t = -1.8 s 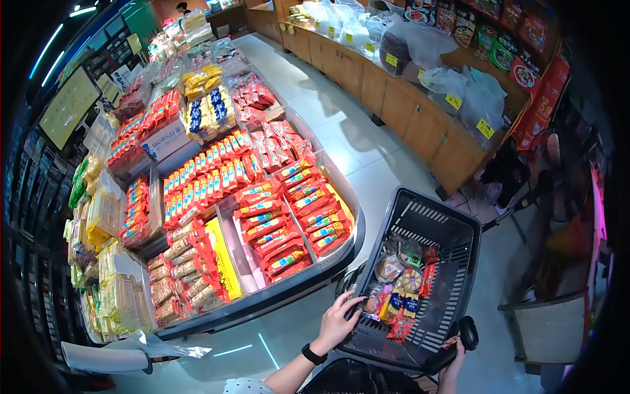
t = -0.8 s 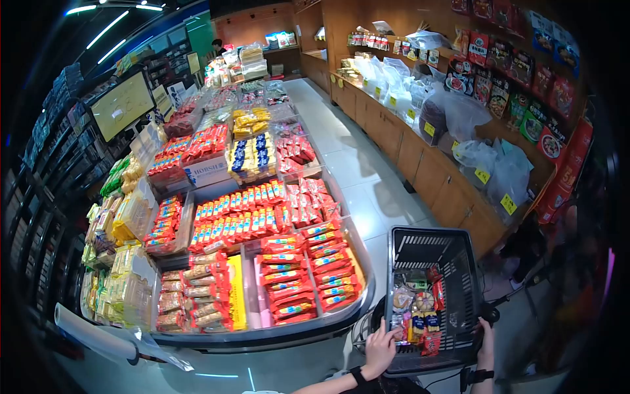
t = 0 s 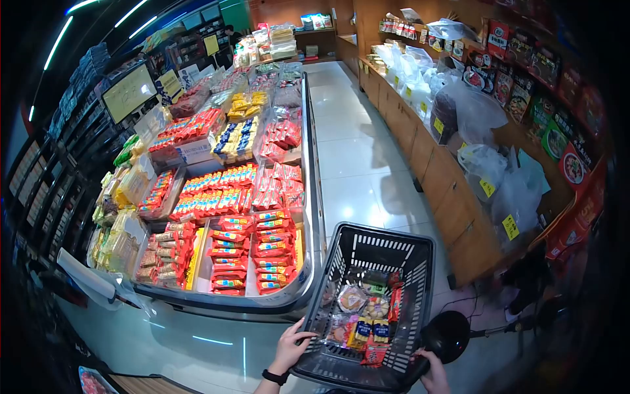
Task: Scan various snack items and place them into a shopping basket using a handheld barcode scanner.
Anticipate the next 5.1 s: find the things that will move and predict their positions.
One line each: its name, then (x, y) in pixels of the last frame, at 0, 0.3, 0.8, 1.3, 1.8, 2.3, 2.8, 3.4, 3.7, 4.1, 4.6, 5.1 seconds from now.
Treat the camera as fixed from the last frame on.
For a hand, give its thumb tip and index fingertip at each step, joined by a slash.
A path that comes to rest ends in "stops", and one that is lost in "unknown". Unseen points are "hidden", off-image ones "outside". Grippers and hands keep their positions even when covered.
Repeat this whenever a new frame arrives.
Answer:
black shopping basket cart: (371, 305) (372, 307) (376, 294) (383, 240) (374, 215) (373, 216) (367, 205) stops
black handheld barcode scanner: (423, 357) (424, 352) (432, 327) (437, 252) (430, 206) (426, 212) (409, 186) (420, 181) (421, 184) (423, 183) (422, 191) (407, 183)
long red snack packet: (397, 302) (397, 302) (397, 302) (397, 302) (397, 302) (397, 302) (397, 302) (397, 302) (397, 302) (382, 198) (381, 204) (327, 209)
left hand: (310, 338)/(315, 331) (309, 339)/(313, 334) (316, 328)/(321, 322) (336, 253)/(339, 248) (338, 219)/(342, 214) (330, 224)/(334, 219) (331, 218)/(332, 213) (391, 185)/(384, 185) (391, 202)/(383, 202) (390, 203)/(381, 201) (377, 208)/(379, 214) (315, 193)/(326, 191)
right hand: (423, 351)/(419, 351) (419, 350)/(417, 349) (422, 328)/(426, 324) (428, 252)/(429, 255) (425, 209)/(422, 211) (423, 213)/(420, 217) (405, 190)/(405, 191) (417, 185)/(414, 188) (418, 189)/(414, 189) (419, 189)/(416, 190) (419, 195)/(415, 198) (404, 192)/(399, 189)

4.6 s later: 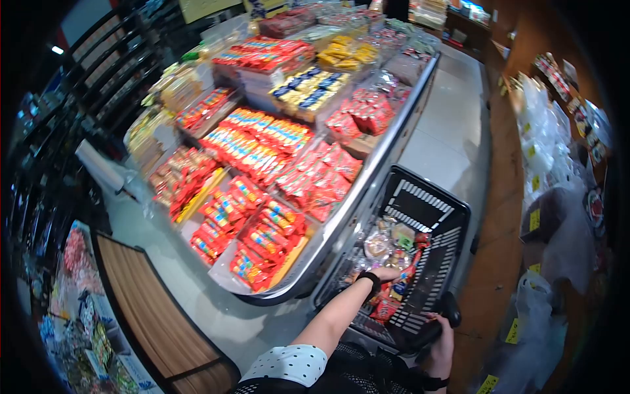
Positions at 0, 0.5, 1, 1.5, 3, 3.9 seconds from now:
black handheld barcode scanner: (446, 312) (431, 308) (373, 308) (362, 299) (404, 306) (407, 292)
long red snack packet: (407, 273) (342, 248) (341, 275) (341, 275) hidden hidden
long red snack packet: hidden hidden hidden hidden (404, 249) (418, 249)
left hand: (397, 277)/(395, 281) (312, 245)/(334, 245) (334, 273)/(326, 264) (321, 275)/(326, 268) (398, 259)/(394, 252) (416, 253)/(419, 238)
right hand: (439, 314)/(433, 312) (417, 317)/(420, 304) (360, 332)/(358, 311) (353, 314)/(353, 306) (395, 305)/(397, 300) (396, 293)/(395, 295)

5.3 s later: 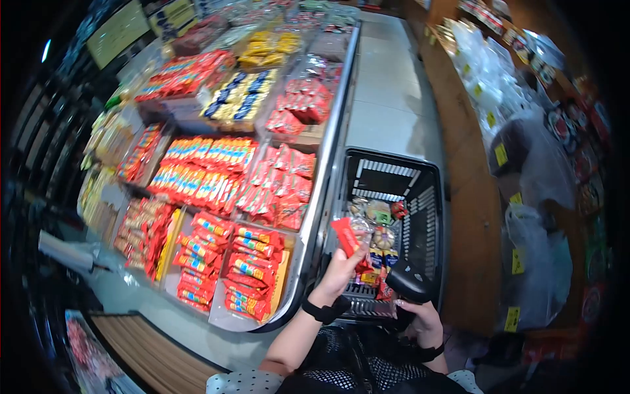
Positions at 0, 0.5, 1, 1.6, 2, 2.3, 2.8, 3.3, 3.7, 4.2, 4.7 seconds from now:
black shopping basket cart: (386, 234) (386, 234) (386, 234) (386, 234) (386, 234) (385, 237) (388, 189) (389, 155) stops
black handheld barcode scanner: (408, 287) (377, 302) (391, 288) (436, 287) (424, 294) (428, 293) (433, 228) (438, 169) (447, 162) stops
long red snack packet: (350, 243) (344, 274) (256, 261) (257, 247) (258, 246) (258, 246) (258, 246) (258, 246) hidden hidden hidden
square red snack packet: (388, 286) (388, 286) (388, 286) (388, 286) (388, 286) (388, 286) (388, 286) (388, 286) (393, 252) (396, 217) (396, 212)
left hand: (364, 246)/(362, 235) (354, 288)/(353, 271) (260, 263)/(250, 261) (270, 251)/(267, 250) (344, 292)/(344, 283) (340, 288)/(342, 283) (349, 225)/(354, 222) (374, 179)/(372, 165) (410, 180)/(409, 175) (406, 194)/(405, 189) (404, 195)/(401, 194)
right hand: (398, 304)/(395, 287) (375, 316)/(373, 309) (384, 299)/(381, 294) (427, 293)/(426, 287) (418, 298)/(415, 295) (422, 296)/(420, 292) (427, 229)/(424, 228) (432, 170)/(430, 172) (445, 164)/(439, 164) stops

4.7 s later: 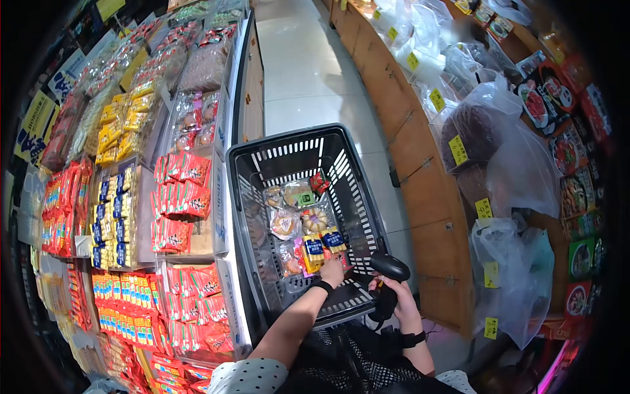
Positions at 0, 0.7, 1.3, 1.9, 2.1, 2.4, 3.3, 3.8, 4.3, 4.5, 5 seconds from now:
black handheld barcode scanner: (389, 269) (386, 271) (389, 270) (385, 275) (388, 273) (391, 271) (318, 304) (355, 304) (396, 298) (392, 284) (384, 275)
square red snack packet: (341, 263) (342, 267) (340, 264) (341, 268) (345, 266) (339, 263) (275, 290) (162, 245) (172, 234) (180, 233) (180, 233)
left hand: (341, 271)/(338, 268) (336, 268)/(337, 254) (335, 259)/(337, 257) (334, 284)/(330, 264) (344, 283)/(335, 262) (347, 274)/(337, 266) (281, 310)/(279, 297) (175, 249)/(140, 243) (185, 221)/(152, 224) (201, 211)/(168, 204) (341, 260)/(339, 251)
right hand: (385, 277)/(377, 269) (383, 277)/(374, 272) (385, 277)/(375, 272) (382, 281)/(373, 277) (384, 280)/(376, 275) (387, 279)/(379, 272) (311, 322)/(309, 313) (343, 316)/(341, 307) (382, 308)/(382, 303) (381, 297)/(381, 291) (374, 289)/(373, 280)

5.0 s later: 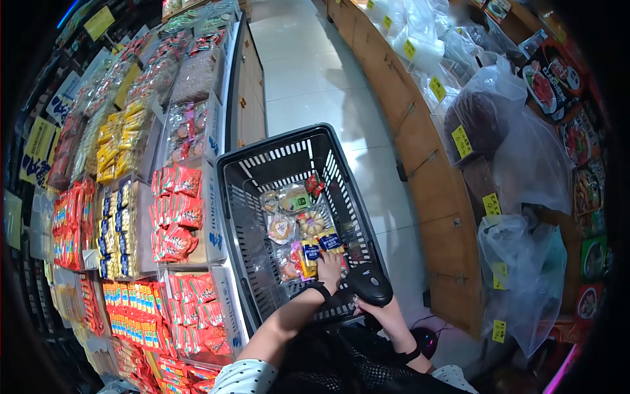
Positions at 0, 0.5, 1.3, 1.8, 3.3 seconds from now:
black handheld barcode scanner: (369, 286) (376, 279) (331, 315) (270, 335) (339, 302)
square red snack packet: (340, 263) (336, 259) (276, 271) (235, 293) (190, 246)
left hand: (337, 264)/(335, 255) (332, 261)/(333, 228) (231, 282)/(268, 273) (197, 326)/(219, 292) (263, 315)/(259, 307)
right hand: (357, 300)/(358, 290) (365, 291)/(365, 282) (325, 333)/(324, 317) (273, 356)/(267, 337) (332, 313)/(332, 308)

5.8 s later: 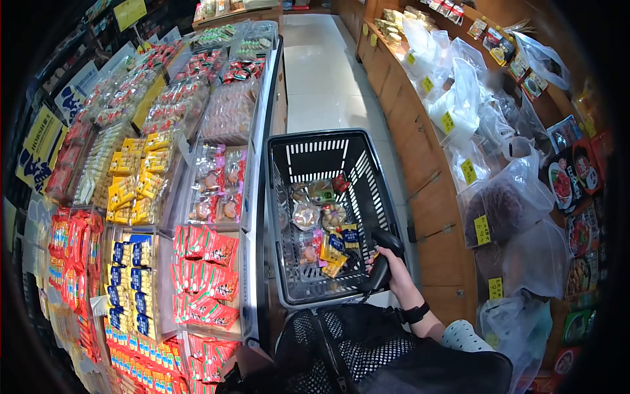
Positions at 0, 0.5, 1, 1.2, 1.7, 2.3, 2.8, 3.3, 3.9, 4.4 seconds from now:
black shopping basket cart: hidden hidden (334, 219) (334, 221) (327, 220) (333, 209) (334, 202) (337, 206) (333, 210) (333, 210)
black handheld barcode scanner: hidden hidden (383, 247) (383, 251) (400, 246) (422, 229) (423, 227) (424, 229) (375, 251) (305, 274)
yellow and blue snack packet: (333, 247) (333, 247) (333, 247) (333, 247) (333, 247) (341, 236) (339, 226) (323, 195) (295, 239) (242, 270)

